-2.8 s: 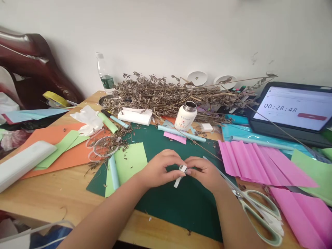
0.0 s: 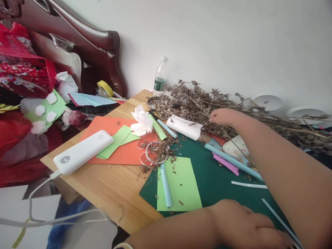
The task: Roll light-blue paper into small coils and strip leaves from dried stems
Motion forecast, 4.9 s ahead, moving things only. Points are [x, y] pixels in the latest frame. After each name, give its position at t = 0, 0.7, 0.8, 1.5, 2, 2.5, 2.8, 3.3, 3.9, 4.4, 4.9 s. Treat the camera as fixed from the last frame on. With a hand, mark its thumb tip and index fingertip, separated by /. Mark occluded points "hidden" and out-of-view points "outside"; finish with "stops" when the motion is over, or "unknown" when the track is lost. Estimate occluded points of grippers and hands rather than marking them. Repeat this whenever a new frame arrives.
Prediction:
short light-blue paper tube: hidden [234, 182] [233, 183] [208, 173] [197, 168] stops
long dried leafy stem: hidden outside hidden [289, 184] [250, 176] [245, 190] [254, 185] [249, 184] [254, 187] stops
left hand: outside/[280, 241] [249, 183]/[238, 179] [246, 180]/[236, 176] [223, 165]/[212, 162] [263, 205]/[249, 180] [247, 191]/[246, 195] [245, 200]/[245, 202] [250, 202]/[241, 196] [259, 204]/[248, 200] [262, 205]/[247, 200] [269, 207]/[251, 202]

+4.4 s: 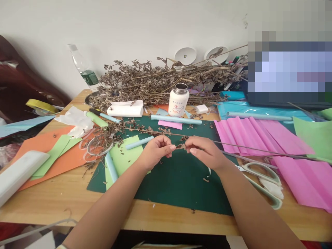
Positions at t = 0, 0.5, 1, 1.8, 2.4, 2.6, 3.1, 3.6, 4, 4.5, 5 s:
long dried leafy stem: [182, 136] [182, 136] [182, 136] [182, 136] [182, 136] [182, 136] [182, 136] [187, 136] [187, 138] [187, 140] [185, 137]
left hand: [177, 147]/[170, 148] [177, 145]/[170, 148] [171, 140]/[164, 143] [156, 132]/[157, 142] [177, 154]/[170, 165] [129, 124]/[124, 138] [109, 130]/[107, 130] [184, 139]/[179, 138] [179, 138]/[176, 137] [180, 137]/[174, 139] [176, 130]/[177, 129]
right hand: [188, 149]/[187, 152] [180, 152]/[182, 157] [181, 159]/[178, 147] [182, 154]/[187, 159] [181, 157]/[186, 160] [185, 153]/[190, 160] [201, 138]/[197, 131] [197, 135]/[194, 137] [200, 129]/[200, 133] [204, 124]/[200, 127] [194, 134]/[192, 137]

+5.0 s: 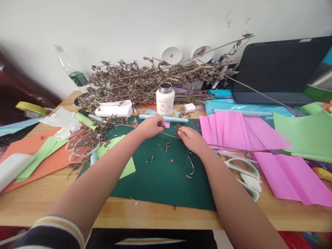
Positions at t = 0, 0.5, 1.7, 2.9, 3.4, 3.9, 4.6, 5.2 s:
long dried leafy stem: [171, 136] [169, 135] [171, 131] [159, 134] [162, 134] [163, 132] stops
left hand: [161, 129]/[162, 128] [161, 128]/[160, 126] [165, 133]/[163, 133] [143, 137]/[146, 129] [151, 136]/[148, 136] [149, 131]/[148, 132] [149, 132]/[148, 129] [149, 129]/[148, 134]
right hand: [179, 132]/[178, 135] [177, 135]/[174, 137] [180, 130]/[177, 133] [165, 149]/[164, 143] [173, 136]/[173, 137] stops

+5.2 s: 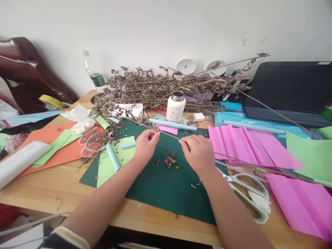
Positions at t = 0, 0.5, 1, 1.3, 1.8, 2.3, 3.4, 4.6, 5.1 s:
left hand: [158, 133]/[158, 137] [166, 140]/[163, 143] [161, 134]/[157, 138] [160, 134]/[157, 141] [159, 137]/[157, 144] [166, 151]/[169, 151] [157, 133]/[156, 139] [146, 127]/[146, 132] [152, 132]/[149, 138]

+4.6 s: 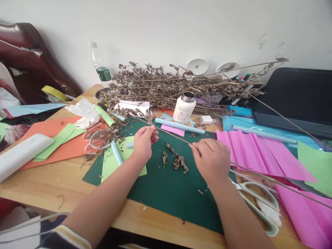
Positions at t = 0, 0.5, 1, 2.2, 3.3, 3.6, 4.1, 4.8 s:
long dried leafy stem: [179, 139] [181, 136] [183, 135] [176, 139] [180, 137] [183, 133] [185, 133] [180, 135]
left hand: [155, 126]/[154, 132] [162, 133]/[158, 138] [161, 129]/[159, 124] [149, 124]/[150, 130] [154, 126]/[157, 133] [161, 132]/[165, 139] [168, 142]/[165, 136] [147, 122]/[149, 123]
right hand: [194, 145]/[196, 149] [195, 144]/[197, 148] [199, 143]/[199, 146] [193, 148]/[195, 151] [197, 145]/[202, 151] [202, 143]/[204, 150] [203, 142]/[206, 149] [199, 144]/[202, 150]

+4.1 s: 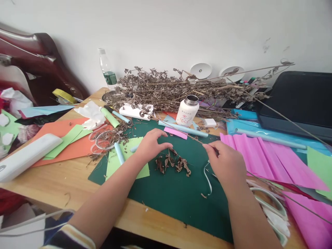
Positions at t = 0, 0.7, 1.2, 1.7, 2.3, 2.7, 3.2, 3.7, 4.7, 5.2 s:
long dried leafy stem: [188, 136] [183, 138] [185, 138] [189, 134] [185, 137] [180, 139] [183, 137] stops
left hand: [171, 145]/[168, 138] [151, 124]/[152, 125] [151, 126]/[150, 130] [166, 136]/[168, 134] [145, 120]/[148, 120] [137, 118]/[138, 120] [163, 132]/[160, 136] [158, 129]/[159, 127] [154, 131]/[152, 130] [147, 122]/[146, 118]
right hand: [206, 145]/[209, 152] [202, 147]/[205, 153] [203, 146]/[206, 152] [208, 145]/[210, 151] [203, 148]/[206, 152] [199, 150]/[202, 154] [201, 147]/[204, 153] [202, 147]/[205, 152] stops

